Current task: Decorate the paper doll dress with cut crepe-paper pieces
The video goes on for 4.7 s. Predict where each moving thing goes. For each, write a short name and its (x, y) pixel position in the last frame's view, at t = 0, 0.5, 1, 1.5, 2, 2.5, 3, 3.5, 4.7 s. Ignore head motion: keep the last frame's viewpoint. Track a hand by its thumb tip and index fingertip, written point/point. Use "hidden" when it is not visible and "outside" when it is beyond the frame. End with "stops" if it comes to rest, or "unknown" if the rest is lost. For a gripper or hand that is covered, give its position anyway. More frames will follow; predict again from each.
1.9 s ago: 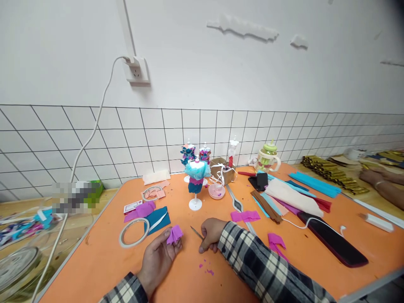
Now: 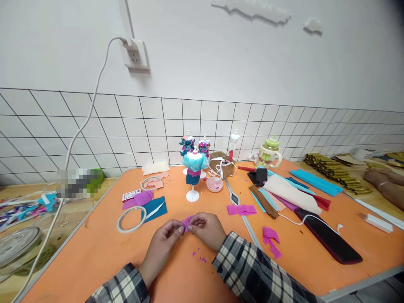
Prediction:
purple crepe-paper strip: (186, 224) (183, 225) (185, 213) (184, 210) (180, 214) (176, 218) (177, 218) (175, 220) (161, 234)
left hand: (186, 229)/(186, 231) (185, 229)/(185, 231) (165, 220)/(166, 218) (157, 216)/(156, 217) (158, 217)/(158, 214) (162, 218)/(160, 217) (161, 218)/(160, 216) (161, 219)/(159, 220) (147, 232)/(150, 231)
right hand: (188, 228)/(187, 227) (188, 231)/(185, 230) (205, 207)/(206, 208) (211, 203)/(212, 204) (210, 214)/(208, 209) (199, 266)/(192, 246) (198, 256)/(196, 258) (232, 161)/(228, 160) (183, 195)/(184, 202)

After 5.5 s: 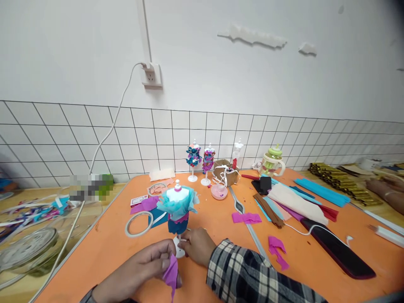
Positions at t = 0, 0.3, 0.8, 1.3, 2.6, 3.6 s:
purple crepe-paper strip: (171, 273) (179, 276) (177, 237) (179, 227) (179, 223) (183, 233)
left hand: (173, 260)/(173, 267) (171, 254)/(172, 265) (162, 243)/(162, 248) (165, 228)/(166, 230) (166, 218)/(168, 217) unknown
right hand: (182, 245)/(181, 249) (188, 258)/(183, 238) (191, 240)/(187, 238) (193, 226)/(189, 214) (190, 218)/(188, 219) (191, 222)/(187, 222)

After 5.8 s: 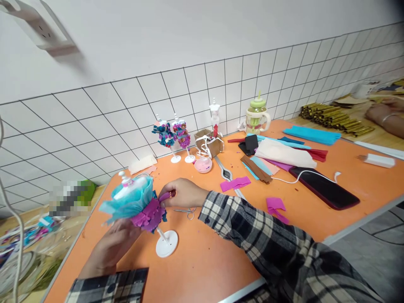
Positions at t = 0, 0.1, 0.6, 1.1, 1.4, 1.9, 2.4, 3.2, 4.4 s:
purple crepe-paper strip: (153, 218) (151, 216) (148, 215) (145, 221) (145, 221) (142, 230) (119, 278) (124, 251) (135, 226)
mini mannequin in turquoise ruffled dress: (144, 211) (142, 209) (134, 208) (131, 214) (130, 213) (130, 218) (107, 231) (121, 224) (121, 213)
left hand: (133, 226)/(147, 205) (127, 232)/(139, 203) (133, 216)/(138, 202) (130, 222)/(137, 203) (128, 223)/(136, 205) (122, 229)/(134, 216) (105, 248)/(119, 217) (116, 237)/(127, 218) (130, 221)/(131, 207)
right hand: (159, 208)/(157, 203) (159, 207)/(158, 201) (156, 209)/(161, 206) (153, 215)/(157, 208) (155, 210)/(156, 207) (154, 217)/(153, 213) (145, 232)/(145, 226) (155, 216)/(155, 218) (147, 236)/(136, 241)

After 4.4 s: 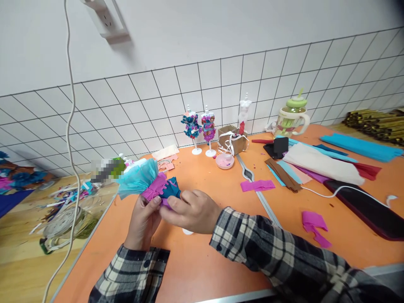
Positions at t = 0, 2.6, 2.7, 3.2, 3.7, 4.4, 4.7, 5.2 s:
purple crepe-paper strip: (164, 202) (161, 225) (164, 220) (179, 205) (173, 202) (176, 204) (176, 203) (176, 197)
mini mannequin in turquoise ruffled dress: (154, 188) (162, 203) (166, 202) (171, 190) (164, 187) (167, 192) (168, 190) (171, 184)
left hand: (162, 196)/(161, 185) (171, 195)/(181, 195) (175, 201)/(184, 196) (175, 199)/(183, 193) (174, 196)/(182, 192) (180, 199)/(184, 190) (177, 199)/(184, 193) (180, 206)/(184, 195)
right hand: (174, 213)/(164, 215) (165, 222)/(161, 197) (166, 219)/(163, 193) (174, 202)/(179, 183) (178, 198)/(178, 186) (177, 204)/(177, 191) (178, 202)/(179, 190) (181, 194)/(180, 183)

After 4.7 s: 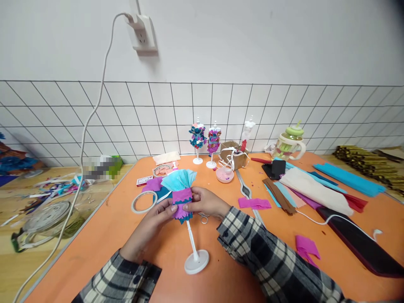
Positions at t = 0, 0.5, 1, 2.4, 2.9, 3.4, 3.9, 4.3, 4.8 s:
purple crepe-paper strip: (182, 210) (183, 204) (181, 205) (195, 204) stops
mini mannequin in turquoise ruffled dress: (182, 196) (186, 191) (182, 194) (190, 192) stops
white tape roll: (145, 201) (145, 201) (145, 201) (145, 201) (146, 200) (137, 186) (174, 200) (171, 201) (174, 204)
left hand: (180, 207)/(186, 201) (182, 214)/(185, 203) (185, 211)/(189, 200) (188, 214)/(191, 201) (147, 211)/(144, 209) (141, 197)/(147, 187) (183, 218)/(190, 206) (175, 219)/(173, 197) (181, 217)/(180, 196)
right hand: (181, 209)/(180, 198) (185, 202)/(183, 191) (183, 203)/(181, 193) (209, 192)/(213, 189) (221, 196)/(219, 192) (203, 196)/(199, 188) (187, 197)/(186, 198) (183, 217)/(174, 217) (180, 212)/(175, 208)

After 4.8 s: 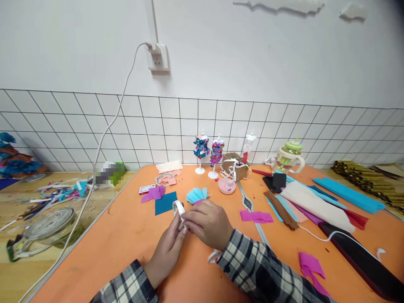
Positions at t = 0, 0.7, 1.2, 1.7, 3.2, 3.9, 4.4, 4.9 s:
white tape roll: (180, 214) (184, 218) (179, 219) (178, 213) (181, 223) (182, 218) (182, 222) (164, 212)
left hand: (186, 227)/(185, 206) (187, 230)/(191, 233) (183, 231)/(183, 225) (180, 224)/(184, 223) (181, 228)/(184, 236) (179, 227)/(183, 231) (178, 236)/(187, 230) (156, 229)/(166, 221)
right hand: (186, 222)/(182, 218) (195, 209)/(193, 213) (193, 211)/(192, 214) (192, 212)/(191, 214) (184, 228)/(181, 226) (194, 216)/(184, 201) (190, 223)/(186, 229) (209, 203)/(201, 202)

